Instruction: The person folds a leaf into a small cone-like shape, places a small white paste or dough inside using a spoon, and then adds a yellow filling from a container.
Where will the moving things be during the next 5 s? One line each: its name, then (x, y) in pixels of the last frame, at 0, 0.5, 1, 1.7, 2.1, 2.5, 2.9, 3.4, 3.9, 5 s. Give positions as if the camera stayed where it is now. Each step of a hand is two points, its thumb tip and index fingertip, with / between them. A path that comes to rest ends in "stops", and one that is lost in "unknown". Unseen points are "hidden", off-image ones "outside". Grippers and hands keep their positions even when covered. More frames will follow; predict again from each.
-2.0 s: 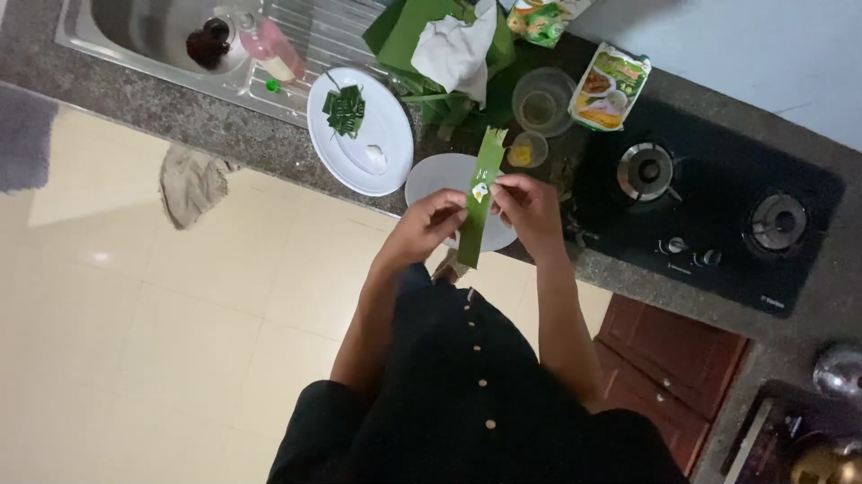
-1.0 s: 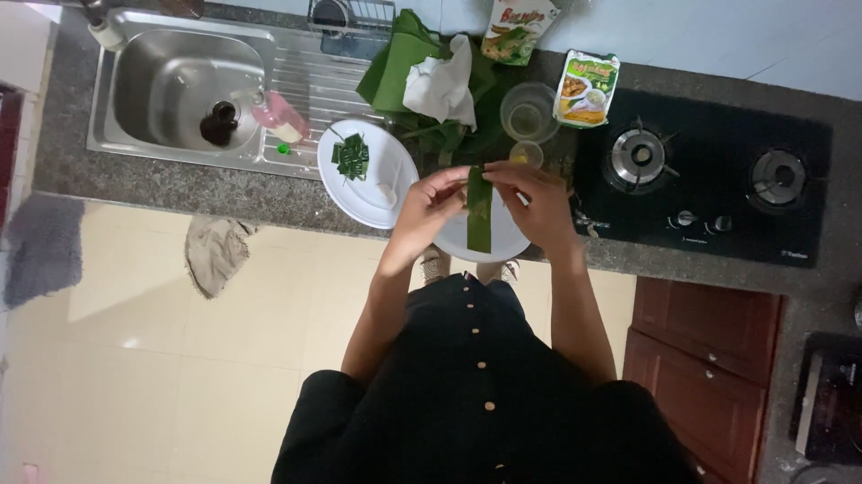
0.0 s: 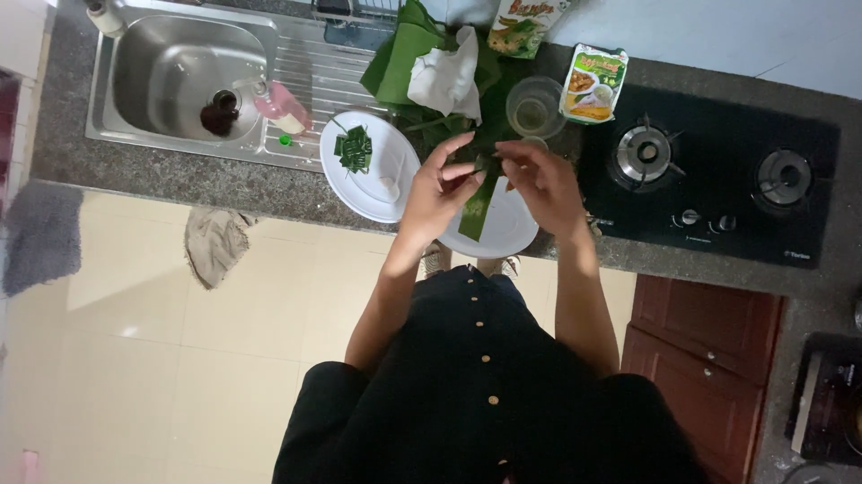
banana leaf wrapper with filling: (480, 196) (477, 204) (474, 206) (471, 204) (474, 205) (475, 202) (474, 203) (477, 200) (470, 193) (488, 159)
left hand: (482, 176)/(473, 136) (481, 191)/(470, 139) (474, 189)/(463, 141) (471, 183)/(461, 138) (478, 184)/(466, 136) (479, 187)/(466, 138) (478, 189)/(463, 142) (471, 187)/(457, 136) (463, 168)/(454, 129) (470, 176)/(475, 154)
right hand: (511, 162)/(499, 147) (490, 159)/(485, 163) (492, 161)/(484, 174) (488, 163)/(509, 193) (487, 161)/(484, 174) (480, 167)/(488, 188) (484, 169)/(492, 190) (482, 170)/(503, 194) (488, 180)/(490, 151) (487, 177)/(497, 169)

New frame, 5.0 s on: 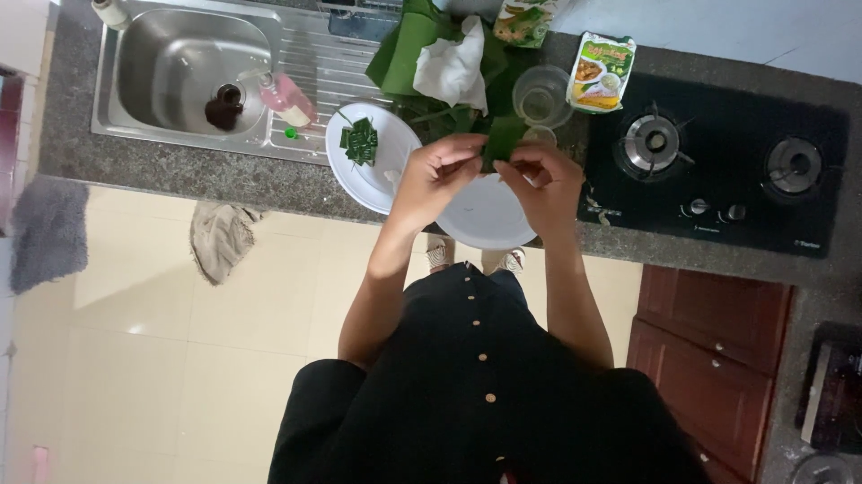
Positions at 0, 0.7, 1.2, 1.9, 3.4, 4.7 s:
banana leaf wrapper with filling: (501, 144) (494, 140) (496, 142) (498, 142) (481, 133) (499, 175)
left hand: (483, 161)/(488, 138) (483, 164)/(475, 132) (486, 173)/(470, 125) (491, 173)/(469, 128) (486, 165)/(458, 125) (491, 204)/(492, 144)
right hand: (499, 163)/(509, 154) (495, 169)/(509, 151) (494, 171)/(514, 152) (502, 168)/(520, 153) (484, 173)/(507, 140) (510, 186)/(511, 149)

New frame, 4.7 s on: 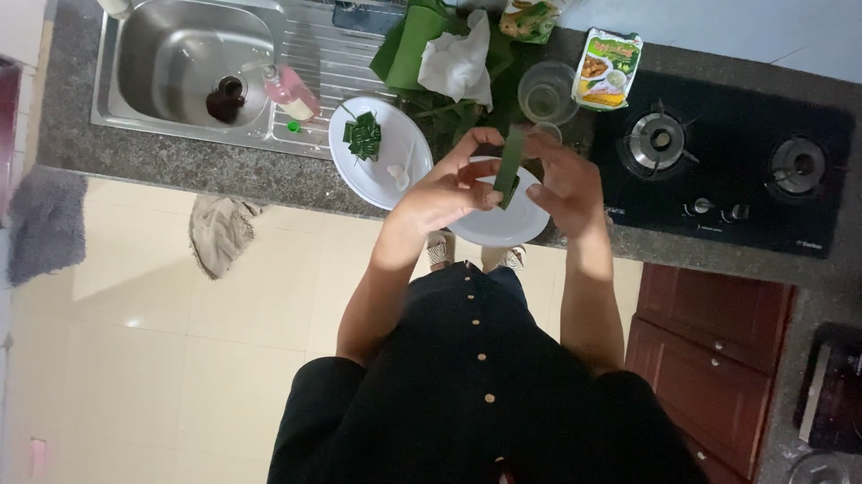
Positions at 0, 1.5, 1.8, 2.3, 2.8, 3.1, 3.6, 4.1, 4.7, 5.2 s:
banana leaf wrapper with filling: (509, 169) (516, 151) (516, 152) (507, 164) (504, 159) (509, 164) (508, 167) (512, 164) (510, 159) (506, 159)
left hand: (500, 199)/(501, 138) (504, 160)/(507, 149) (509, 165)/(510, 151) (494, 158)/(506, 141) (500, 163)/(505, 136) (508, 172)/(509, 132) (513, 177)/(511, 137) (507, 169)/(502, 134) (512, 162)/(515, 139) (505, 163)/(513, 131)
right hand: (520, 181)/(523, 143) (521, 157)/(529, 154) (519, 155)/(525, 142) (522, 159)/(509, 151) (524, 156)/(507, 147) (526, 155)/(514, 141) (517, 157)/(519, 154) (522, 152)/(523, 145) (520, 145)/(521, 140) (528, 148)/(527, 142)

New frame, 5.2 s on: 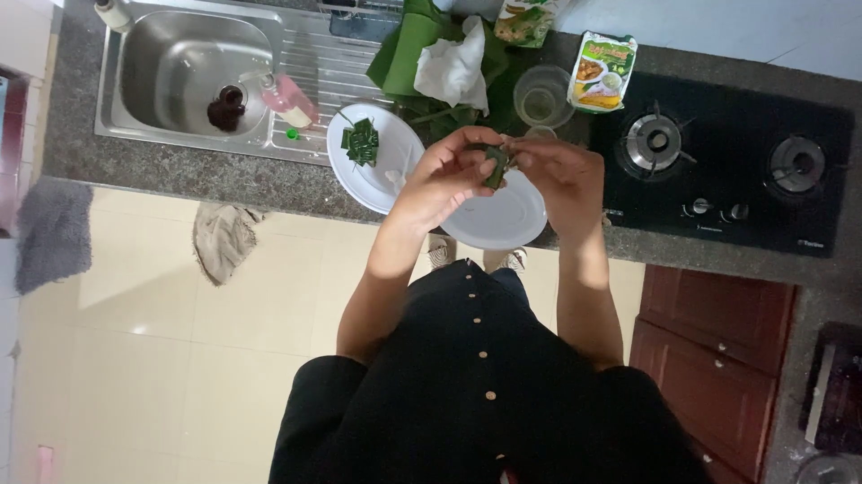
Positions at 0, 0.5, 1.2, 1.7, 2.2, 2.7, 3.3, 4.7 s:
banana leaf wrapper with filling: (494, 164) (494, 168) (487, 171) (482, 175) (480, 181) (483, 170) (491, 152) (493, 149)
left hand: (493, 168)/(501, 136) (487, 168)/(496, 142) (476, 172)/(488, 151) (472, 176)/(488, 150) (473, 185)/(482, 157) (486, 170)/(486, 148) (493, 152)/(493, 130) (501, 160)/(481, 132)
right hand: (516, 153)/(515, 146) (509, 167)/(518, 151) (517, 169)/(520, 156) (521, 175)/(524, 166) (516, 179)/(522, 170) (525, 156)/(524, 163) (521, 142)/(523, 144) (524, 159)/(514, 158)

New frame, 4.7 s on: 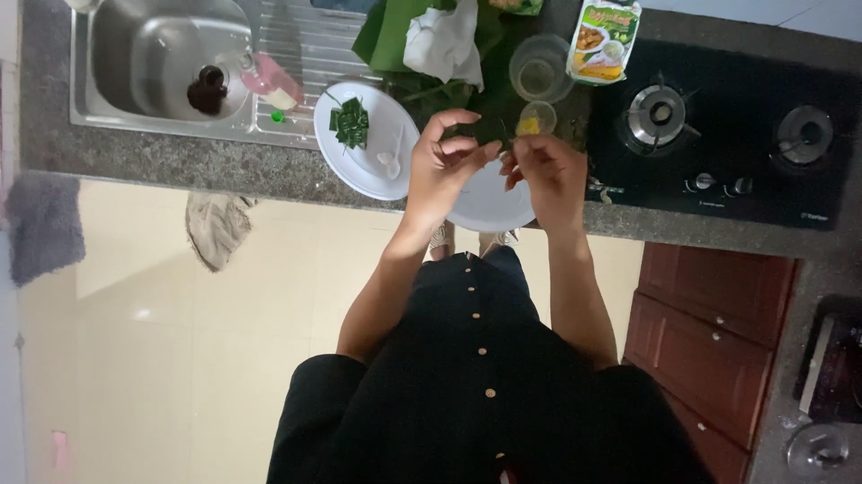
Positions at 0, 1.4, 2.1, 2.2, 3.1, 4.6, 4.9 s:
banana leaf wrapper with filling: (488, 137) (461, 165) (472, 162) (473, 167) stops
thin green leaf strip: hidden (424, 72) (419, 65) (453, 90) (496, 145) (530, 174) (502, 163)
left hand: (495, 150)/(474, 120) (454, 167)/(453, 162) (470, 170)/(470, 165) (470, 173)/(471, 171) (489, 162)/(491, 157) (428, 76)/(427, 75) (505, 165)/(497, 161)
right hand: (521, 147)/(510, 147) (483, 122)/(478, 138) (436, 85)/(436, 83) (462, 105)/(465, 102) (496, 168)/(496, 166) (538, 179)/(538, 178) (510, 189)/(510, 184)

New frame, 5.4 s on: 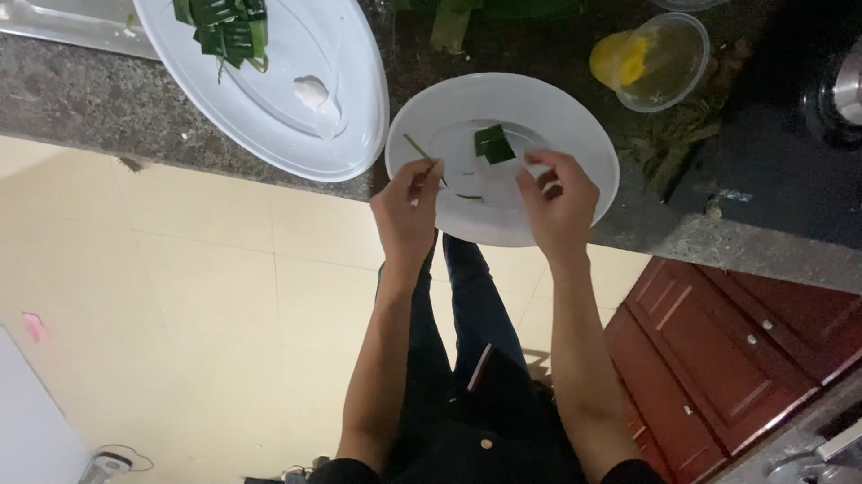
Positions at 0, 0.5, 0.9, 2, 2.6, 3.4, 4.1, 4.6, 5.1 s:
banana leaf wrapper with filling: (493, 144) (487, 141) (513, 164) (499, 166) (495, 158) (496, 160) (499, 163) (502, 161) (506, 156)
thin green leaf strip: (427, 160) (453, 144) (474, 172) (475, 138) (494, 155) (511, 170) (491, 167) (511, 179) (523, 159)
left hand: (438, 167)/(436, 162) (467, 152)/(467, 154) (493, 171)/(488, 169) (487, 141)/(483, 141) (491, 157)/(486, 145) (486, 161)/(486, 146) (495, 166)/(486, 154) (501, 171)/(509, 165) (506, 178)/(510, 159)
right hand: (523, 168)/(529, 153) (492, 147)/(505, 135) (510, 170)/(512, 164) (512, 167)/(514, 156) (505, 156)/(509, 152) (524, 184)/(526, 177) (525, 170)/(527, 169) (517, 174)/(516, 170) (524, 174)/(520, 171)

